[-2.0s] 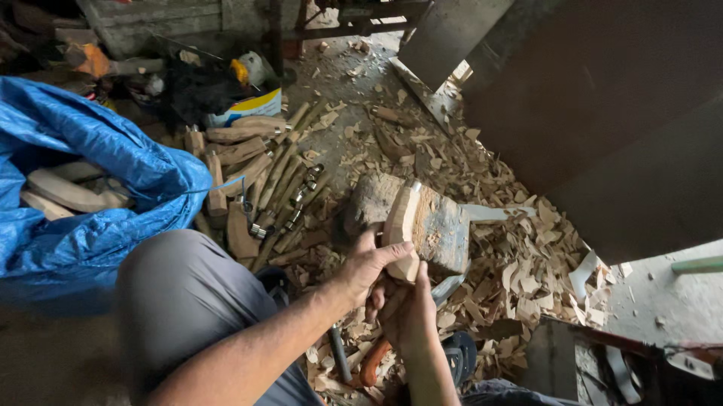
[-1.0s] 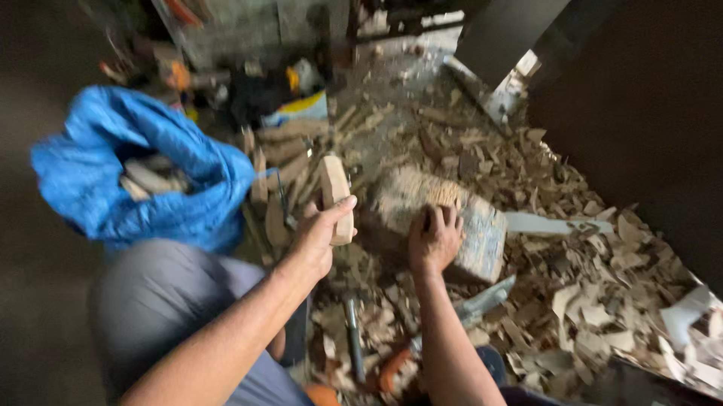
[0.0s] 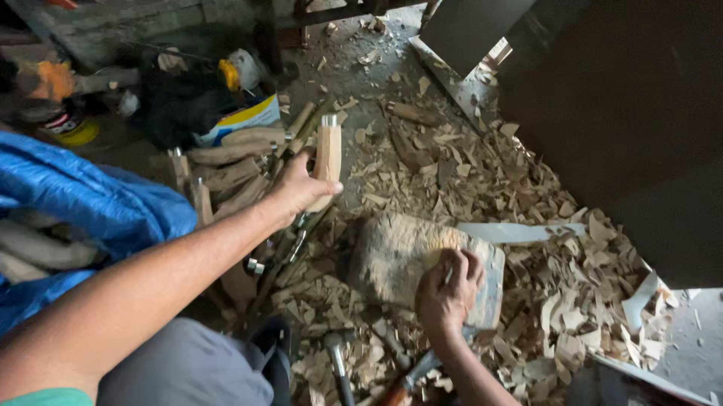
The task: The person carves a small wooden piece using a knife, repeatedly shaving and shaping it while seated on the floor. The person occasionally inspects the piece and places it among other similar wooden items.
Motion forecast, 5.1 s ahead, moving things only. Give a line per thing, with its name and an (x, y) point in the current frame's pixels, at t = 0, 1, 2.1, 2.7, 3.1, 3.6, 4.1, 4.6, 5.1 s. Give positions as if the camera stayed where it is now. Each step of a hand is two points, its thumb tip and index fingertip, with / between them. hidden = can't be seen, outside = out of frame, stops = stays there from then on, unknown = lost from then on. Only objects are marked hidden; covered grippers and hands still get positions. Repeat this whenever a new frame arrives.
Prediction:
curved wooden handle with metal ferrule: (328, 158) (357, 187) (388, 147) (386, 152) stops
angular wooden handle with metal ferrule: (237, 283) (237, 283) (237, 283) (237, 283) (237, 283) (237, 283) (232, 254) (221, 243) outside
left hand: (337, 191)/(315, 159) (367, 189)/(352, 182) (394, 154)/(387, 136) (243, 133)/(238, 121) (281, 222)/(283, 220) (211, 250)/(211, 250) (241, 257)/(219, 246) (257, 219)/(225, 198) (350, 354)/(329, 275)
right hand: (441, 269)/(445, 255) (443, 259)/(447, 242) (439, 262)/(442, 246) (437, 267)/(439, 252) (441, 259)/(445, 250) (438, 256)/(441, 244) (443, 258)/(446, 246) (440, 260)/(448, 248) (475, 281)/(486, 269)

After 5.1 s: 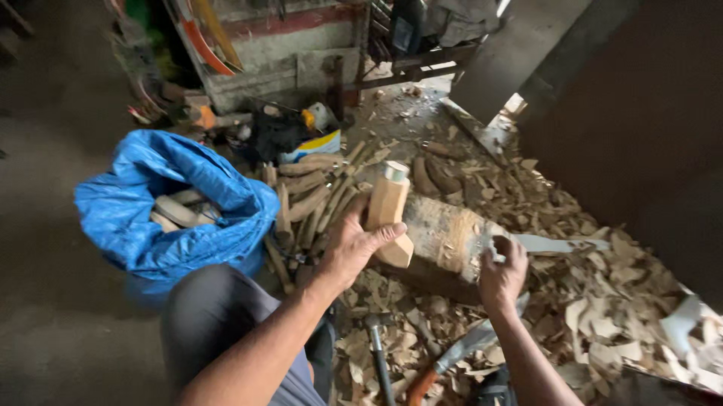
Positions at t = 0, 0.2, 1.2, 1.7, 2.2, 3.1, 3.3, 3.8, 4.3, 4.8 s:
angular wooden handle with metal ferrule: (390, 214) (400, 223) (419, 229) (436, 234) (458, 235) (452, 233) (447, 238) (450, 232) (425, 254) (443, 231)
machete with orange handle: (469, 341) (469, 341) (484, 328) (501, 253) (487, 222) (458, 237) (462, 242) (455, 239) (453, 245) (510, 228)
left hand: (401, 227)/(388, 197) (412, 229)/(414, 213) (422, 229)/(430, 217) (427, 252)/(431, 225) (447, 254)/(445, 233) (436, 240)/(440, 239) (434, 243)/(437, 241) (439, 238)/(441, 236) (434, 252)/(440, 262) (454, 254)/(455, 232)
right hand: (489, 251)/(498, 242) (526, 298)/(536, 300) (462, 329)/(461, 338) (456, 326)/(462, 313) (457, 329)/(471, 320) (446, 318)/(453, 315) (437, 332)/(442, 312) (446, 314)/(453, 311) (433, 332)/(438, 327) (456, 332)/(467, 336)

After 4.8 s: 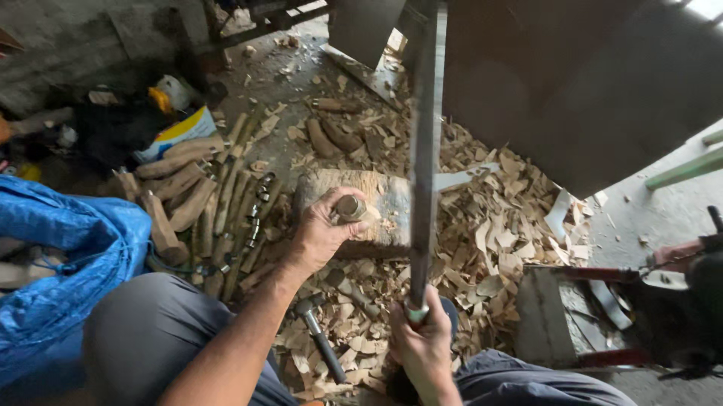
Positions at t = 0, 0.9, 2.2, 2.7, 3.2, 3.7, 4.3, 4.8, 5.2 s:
angular wooden handle with metal ferrule: (352, 211) (365, 224) (369, 222) (364, 225) (365, 224) (362, 220) (354, 217) (363, 202) (364, 195)
machete with orange handle: (424, 186) (389, 184) (390, 188) (380, 193) (388, 190) (375, 193) (497, 175) (441, 184) (389, 199)
left hand: (372, 224)/(367, 200) (370, 232)/(372, 208) (372, 233)/(375, 213) (361, 226)/(370, 205) (368, 228)/(370, 203) (372, 228)/(369, 203) (352, 222)/(351, 204) (363, 216)/(364, 200) (374, 218)/(365, 199)
right hand: (392, 308)/(404, 309) (382, 297)/(387, 288) (377, 290)/(382, 284) (375, 292)/(379, 278) (363, 294)/(372, 288) (381, 292)/(388, 281) (405, 306)/(417, 294) (413, 283)/(429, 293) (389, 292)/(391, 279)

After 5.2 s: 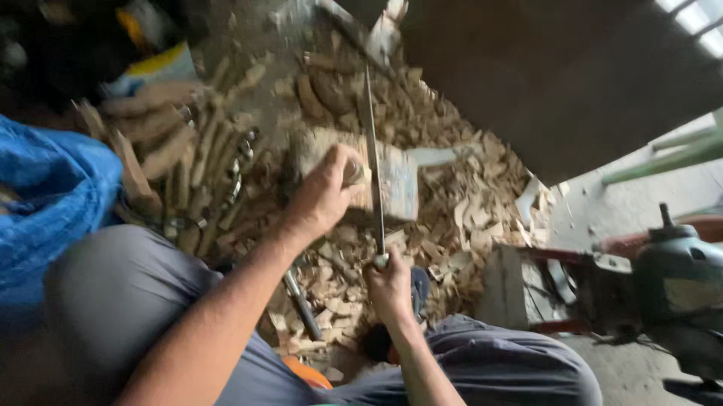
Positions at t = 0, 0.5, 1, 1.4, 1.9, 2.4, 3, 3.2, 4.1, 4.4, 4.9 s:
angular wooden handle with metal ferrule: (355, 174) (356, 187) (353, 187) (347, 185) (346, 187) (351, 183) (348, 187) (344, 183) (336, 181) stops
machete with orange handle: (375, 180) (371, 172) (369, 166) (405, 166) (371, 173) (385, 181) (403, 191) (384, 179) (359, 174) (436, 139) (441, 142)
left hand: (363, 196)/(355, 177) (344, 187)/(349, 146) (343, 197)/(351, 174) (351, 197)/(352, 174) (334, 189)/(347, 162) (348, 189)/(350, 171) (353, 186)/(345, 170) (349, 195)/(344, 175) (346, 190)/(335, 173) (343, 180)/(333, 166) (349, 176)/(338, 159)
right hand: (371, 270)/(373, 258) (375, 262)/(372, 242) (374, 249)/(378, 248) (396, 256)/(398, 258) (364, 276)/(363, 255) (390, 255)/(391, 248) (391, 274)/(388, 245) (376, 257)/(377, 242) (373, 261)/(375, 249) (398, 247)/(403, 243) (394, 245)/(400, 239)

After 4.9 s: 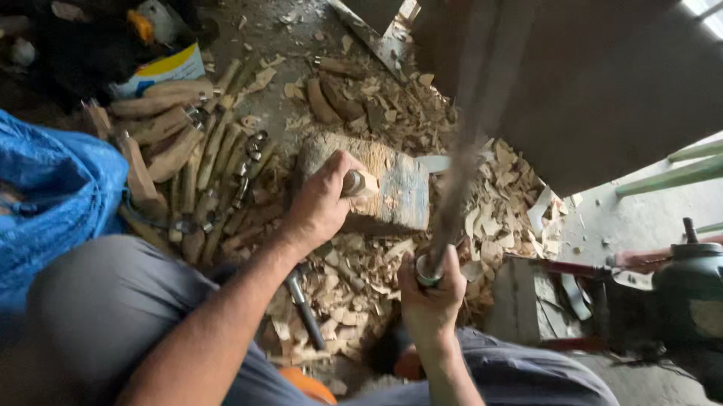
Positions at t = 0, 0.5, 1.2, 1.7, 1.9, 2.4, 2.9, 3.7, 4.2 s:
angular wooden handle with metal ferrule: (358, 184) (355, 176) (356, 178) (345, 179) (354, 182) (342, 217) (345, 228) (351, 203) (353, 208)
machete with orange handle: (465, 152) (478, 148) (380, 178) (404, 173) (415, 172) (429, 166) (393, 177) (397, 172) (410, 172)
left hand: (368, 183)/(359, 165) (360, 189)/(352, 161) (358, 196)/(351, 170) (353, 191)/(349, 170) (353, 176)/(350, 162) (334, 187)/(352, 199) (356, 237)/(355, 230) (352, 213)/(348, 198) (344, 216)/(343, 209)
right hand: (410, 255)/(417, 250) (414, 253)/(422, 256) (388, 272)/(384, 259) (383, 278)/(391, 279) (384, 279)/(394, 278) (398, 265)/(390, 267) (387, 263)/(383, 269) (402, 258)/(401, 252) (405, 255)/(403, 251)

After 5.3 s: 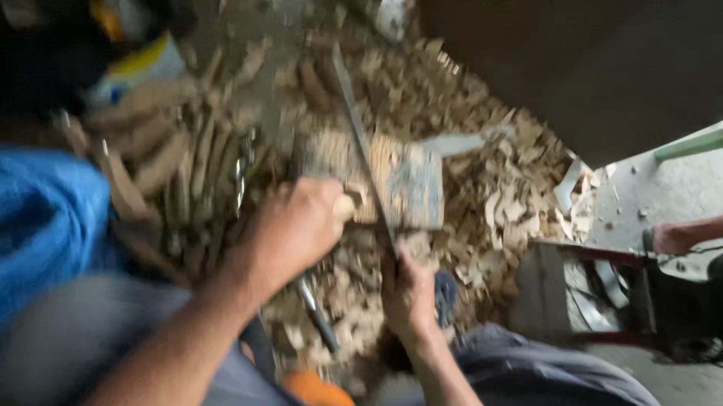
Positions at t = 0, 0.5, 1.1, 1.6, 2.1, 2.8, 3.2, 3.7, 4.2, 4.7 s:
angular wooden handle with metal ferrule: (342, 205) (351, 202) (350, 198) (337, 211) (331, 208) (349, 238) (328, 194) (330, 215) (331, 221) (328, 227)
machete with orange handle: (368, 175) (392, 159) (379, 194) (375, 182) (397, 190) (387, 192) (390, 191) (383, 165) (342, 174) (342, 179)
left hand: (333, 219)/(333, 204) (330, 220)/(332, 210) (329, 220)/(330, 205) (326, 220)/(332, 196) (311, 230)/(319, 199) (358, 256)/(357, 216) (332, 241)/(313, 181) (333, 243)/(324, 195) (331, 240)/(325, 228) (331, 235)/(324, 231)
right hand: (387, 253)/(385, 245) (401, 258)/(399, 254) (387, 246)/(386, 238) (386, 242)/(386, 240) (387, 247)/(382, 255) (374, 249)/(372, 246) (376, 248)/(372, 249) (379, 254)/(374, 250) (361, 256)/(361, 244) (366, 254)/(361, 253)

